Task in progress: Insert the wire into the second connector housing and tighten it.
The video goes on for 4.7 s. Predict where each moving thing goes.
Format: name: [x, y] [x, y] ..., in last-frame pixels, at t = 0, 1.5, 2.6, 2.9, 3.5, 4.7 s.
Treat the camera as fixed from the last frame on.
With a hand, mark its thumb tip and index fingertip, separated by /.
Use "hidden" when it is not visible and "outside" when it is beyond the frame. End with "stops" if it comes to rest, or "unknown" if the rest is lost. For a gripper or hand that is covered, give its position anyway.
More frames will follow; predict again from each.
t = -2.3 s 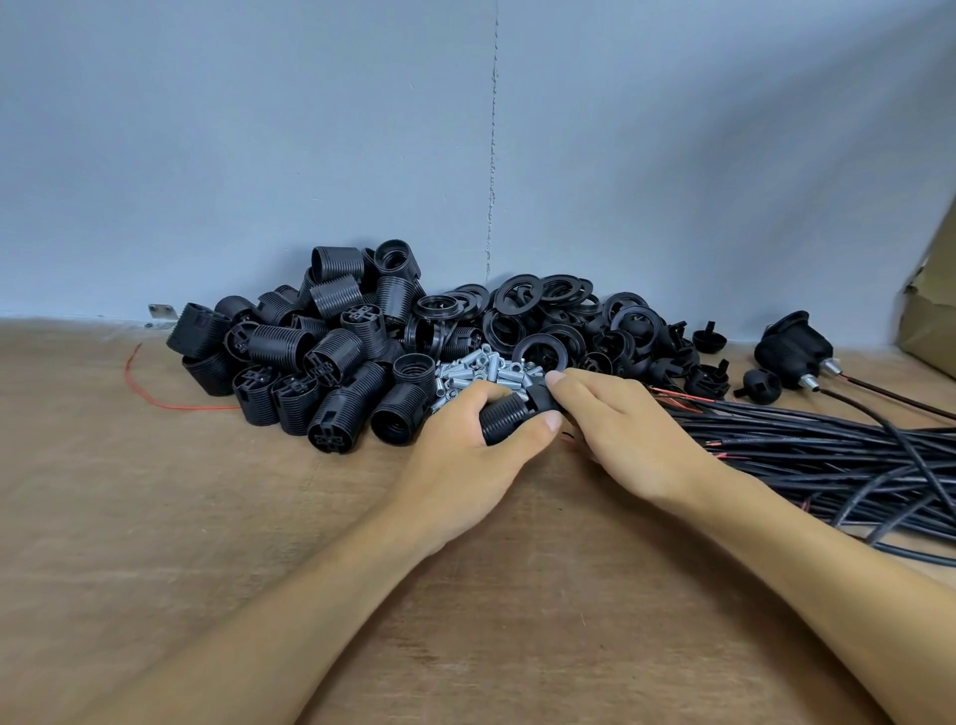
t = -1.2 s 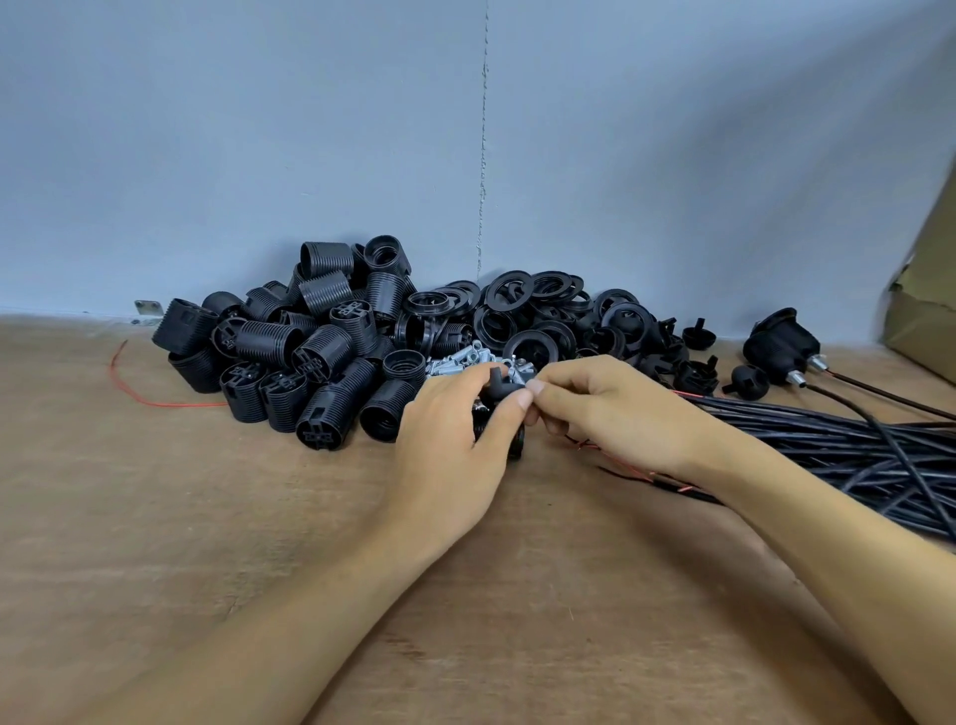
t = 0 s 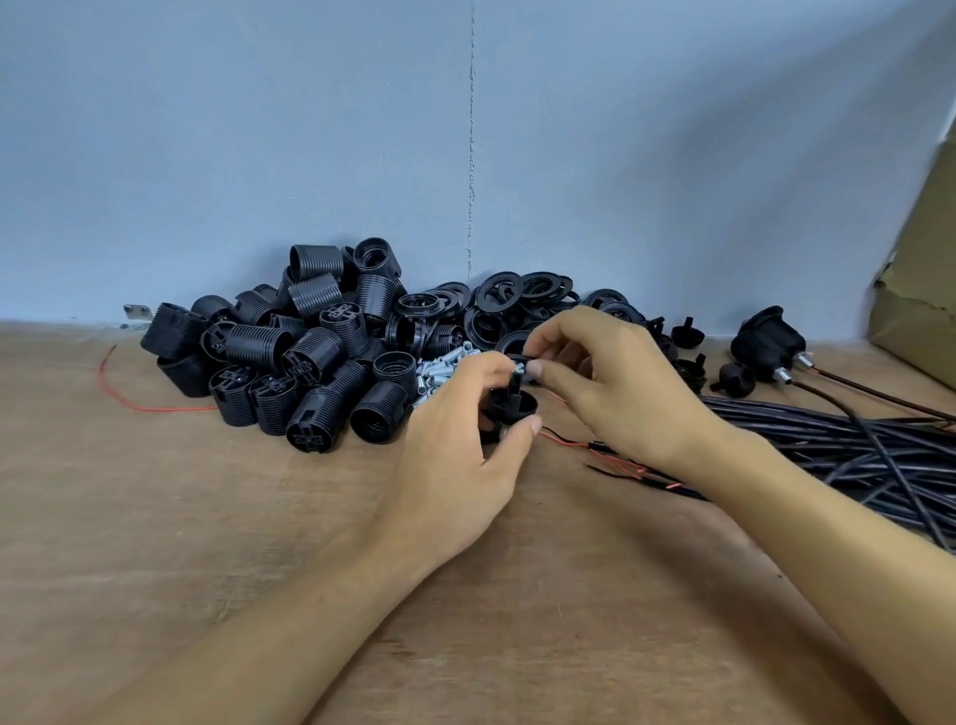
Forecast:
black domed socket cap: [509, 404] [463, 373] [515, 376] [526, 369] [522, 360] [573, 358]
small silver threaded tube: [518, 369] hidden [487, 393] [499, 384] [491, 369] hidden
black cable with red and black leads: hidden [513, 359] [548, 374] [474, 403] [576, 379] [590, 404]
left hand: [535, 417]/[525, 363] [460, 395]/[466, 343] [506, 395]/[500, 365] [513, 389]/[504, 364] [486, 363]/[492, 404] [542, 404]/[531, 431]
right hand: [534, 366]/[528, 360] [533, 354]/[547, 370] [530, 354]/[535, 381] [544, 351]/[537, 352] [550, 336]/[537, 348] [553, 312]/[547, 341]

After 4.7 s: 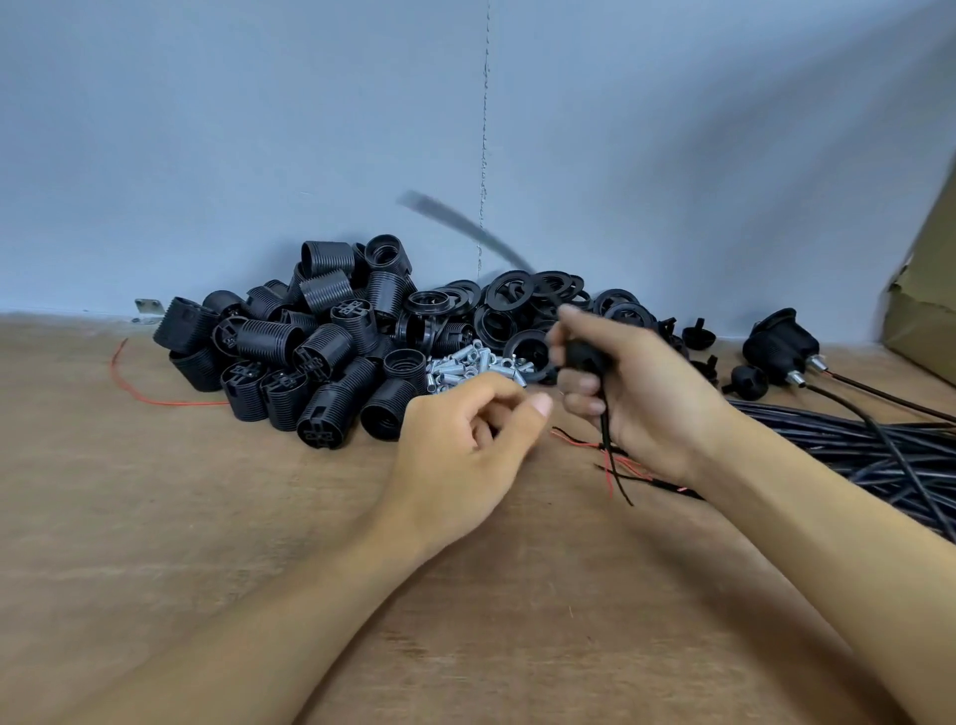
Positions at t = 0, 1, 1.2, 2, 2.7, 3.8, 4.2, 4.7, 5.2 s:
black domed socket cap: [586, 357] [568, 336] [555, 343] [546, 351] [547, 390] [558, 395] [579, 401] [582, 408] [580, 417]
small silver threaded tube: hidden [592, 315] [580, 329] [572, 332] [572, 384] hidden hidden hidden hidden
black cable with red and black leads: [602, 404] [625, 291] [638, 310] [718, 308] [715, 391] [719, 404] [758, 418] [768, 424] [760, 427]
left hand: [555, 404]/[543, 430] [503, 383]/[507, 393] [488, 375]/[498, 386] [521, 393]/[533, 397] [509, 389]/[507, 429] [504, 378]/[527, 392] [496, 410]/[515, 367] [514, 433]/[520, 390] [503, 444]/[515, 386]
right hand: [566, 311]/[560, 340] [565, 318]/[539, 317] [542, 343]/[526, 330] [556, 332]/[562, 342] [581, 364]/[578, 395] [532, 402]/[518, 373] [562, 399]/[539, 391] [546, 412]/[539, 410] [555, 383]/[546, 381]

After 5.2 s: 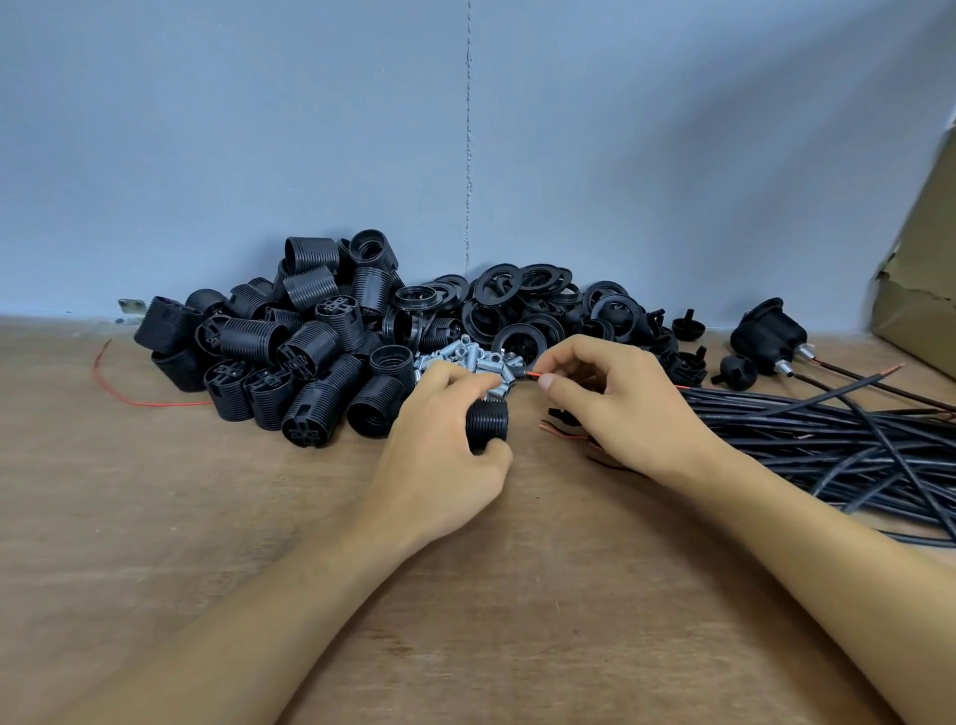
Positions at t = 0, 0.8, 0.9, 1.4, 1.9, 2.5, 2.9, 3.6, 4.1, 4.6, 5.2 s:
black threaded socket housing: [485, 423] [488, 403] [482, 400] [478, 398] [479, 398] [485, 413] [466, 418] [466, 418] [466, 418] [487, 420] [474, 407]
black domed socket cap: [568, 411] [567, 416] [564, 423] [561, 428] [560, 432] [563, 428] [554, 426] [553, 431] [563, 435] [565, 421] [568, 402]
left hand: [492, 440]/[503, 381] [517, 423]/[484, 381] [511, 420]/[477, 380] [504, 419]/[480, 379] [505, 419]/[489, 376] [502, 435]/[510, 396] [504, 386]/[489, 424] [493, 397]/[503, 416] [524, 397]/[505, 407] [520, 437]/[507, 395] [512, 422]/[498, 385]
right hand: [543, 377]/[533, 376] [532, 379]/[523, 378] [527, 382]/[518, 386] [523, 392]/[516, 394] [522, 386]/[517, 398] [527, 377]/[522, 391] [521, 388]/[517, 396] [514, 389]/[509, 400] [520, 391]/[517, 403] [522, 392]/[519, 403] [515, 397]/[514, 411]

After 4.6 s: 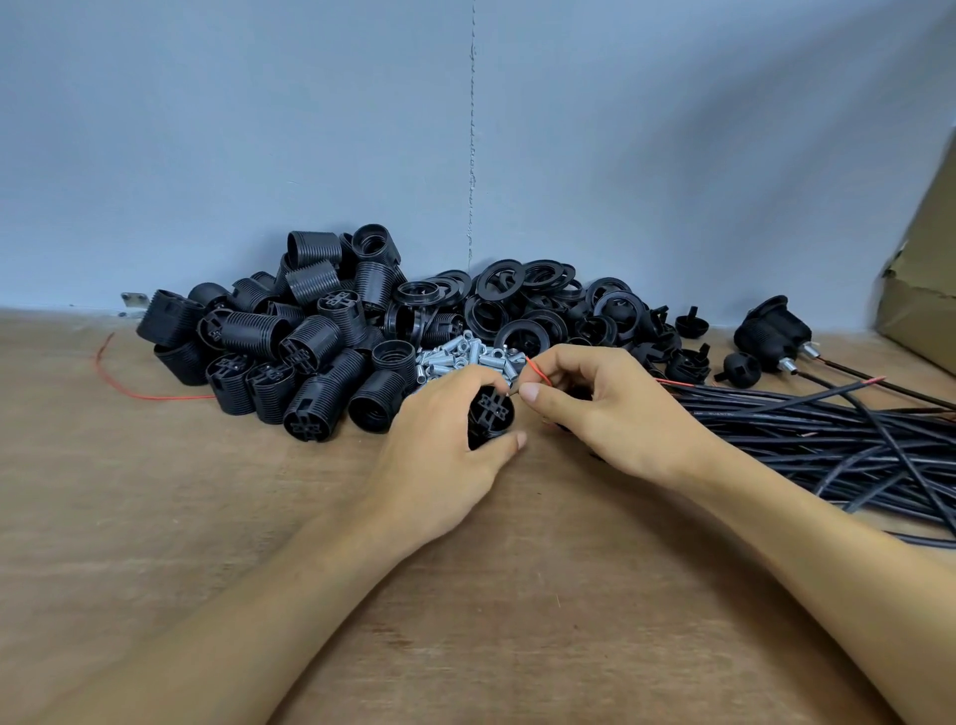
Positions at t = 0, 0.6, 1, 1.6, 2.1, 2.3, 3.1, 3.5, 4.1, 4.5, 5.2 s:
black threaded socket housing: [488, 416] [475, 402] [474, 401] [474, 401] [478, 404] [477, 403] [478, 407] [478, 412] stops
black domed socket cap: [567, 416] [570, 397] [568, 398] [568, 398] [566, 399] [567, 398] [567, 403] [567, 405] stops
black cable with red and black leads: [747, 416] [748, 414] [750, 412] [743, 412] [736, 409] [737, 407] [738, 408] [740, 408] [720, 412] stops
left hand: [521, 433]/[509, 390] [514, 417]/[500, 380] [513, 418]/[499, 375] [514, 418]/[500, 374] [513, 423]/[504, 375] [522, 419]/[493, 377] [515, 429]/[502, 387] [522, 428]/[505, 400] [522, 436]/[498, 429] stops
right hand: [524, 387]/[520, 398] [516, 392]/[515, 407] [513, 395]/[512, 414] [512, 395]/[515, 422] [508, 395]/[518, 430] [508, 398]/[519, 427] [512, 407]/[519, 430] [524, 410]/[514, 422] [517, 410]/[514, 423] [510, 407]/[512, 423] [510, 403]/[515, 421]

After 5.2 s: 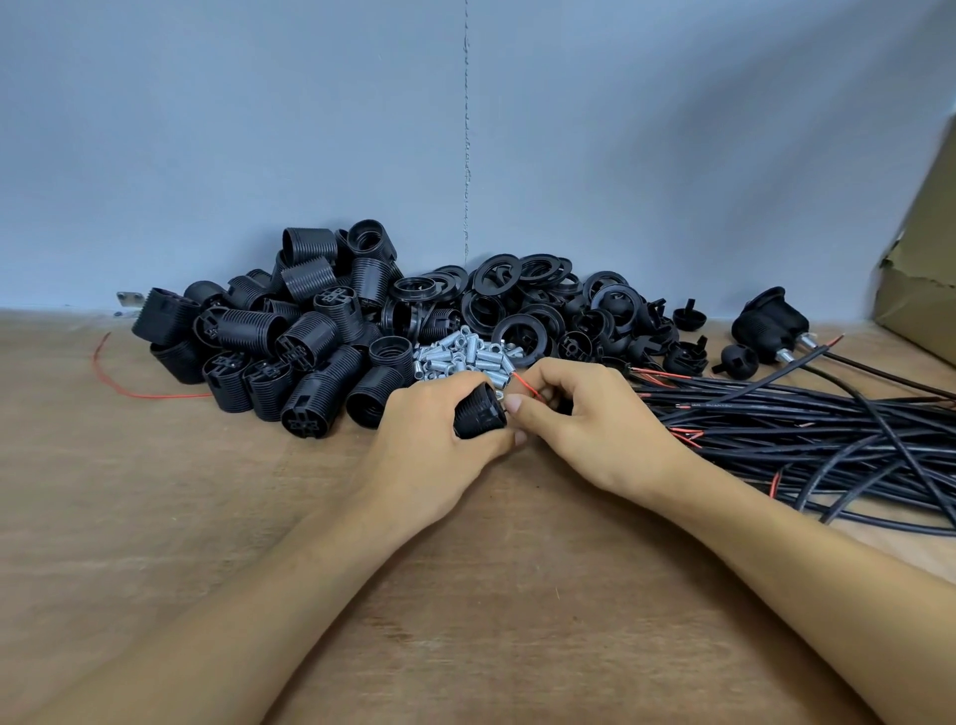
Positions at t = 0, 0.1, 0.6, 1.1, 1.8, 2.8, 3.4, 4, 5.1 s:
black threaded socket housing: [478, 411] [478, 411] [482, 415] [481, 414] [482, 415] [464, 403] [462, 396] [467, 402] [470, 409]
black domed socket cap: [560, 402] [557, 403] [557, 412] [557, 409] [554, 411] [560, 407] [562, 414] stops
left hand: [524, 428]/[490, 424] [524, 428]/[492, 426] [525, 429]/[489, 428] [523, 426]/[493, 423] [525, 432]/[494, 426] [501, 419]/[468, 381] [494, 418]/[480, 382] [492, 419]/[484, 381] [499, 429]/[490, 386]

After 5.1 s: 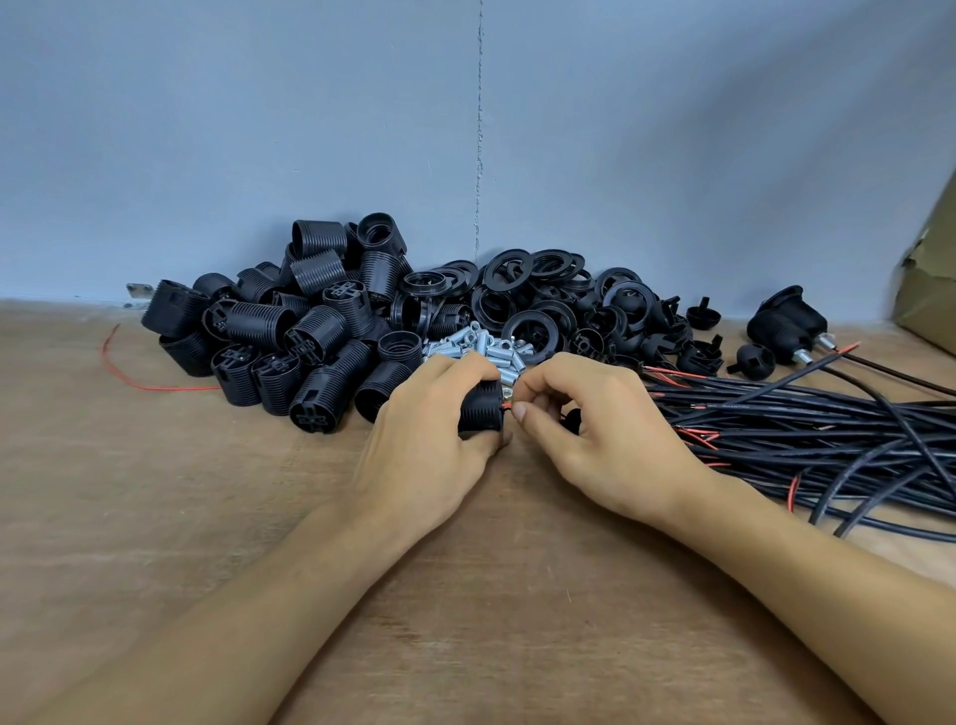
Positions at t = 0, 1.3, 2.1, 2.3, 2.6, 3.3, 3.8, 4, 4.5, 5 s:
black threaded socket housing: [480, 407] [493, 405] [507, 410] [505, 408] [503, 407] [503, 403] [501, 405] [501, 404] [503, 405] [508, 409]
black domed socket cap: [572, 420] [567, 400] [555, 412] [555, 408] [553, 401] [553, 412] [546, 419] stops
small silver threaded tube: hidden [594, 406] [584, 415] [585, 411] [580, 416] [580, 420] [568, 432] [563, 437] [557, 447] [560, 447]
black cable with red and black leads: [723, 405] [834, 393] [795, 404] [790, 400] [786, 405] [776, 411] [742, 421] stops
left hand: [509, 427]/[500, 383] [528, 435]/[505, 383] [526, 441]/[523, 381] [533, 437]/[526, 384] [535, 435]/[517, 374] [536, 430]/[515, 363] [567, 422]/[506, 377] [560, 416]/[506, 380] [555, 427]/[513, 385] [559, 422]/[520, 396]
right hand: [522, 409]/[517, 416] [559, 432]/[543, 396] [543, 446]/[512, 406] [537, 442]/[516, 404] [533, 437]/[518, 397] [538, 442]/[507, 401] [520, 445]/[495, 398] [512, 446]/[488, 377] [514, 454]/[498, 376] [518, 454]/[499, 382]

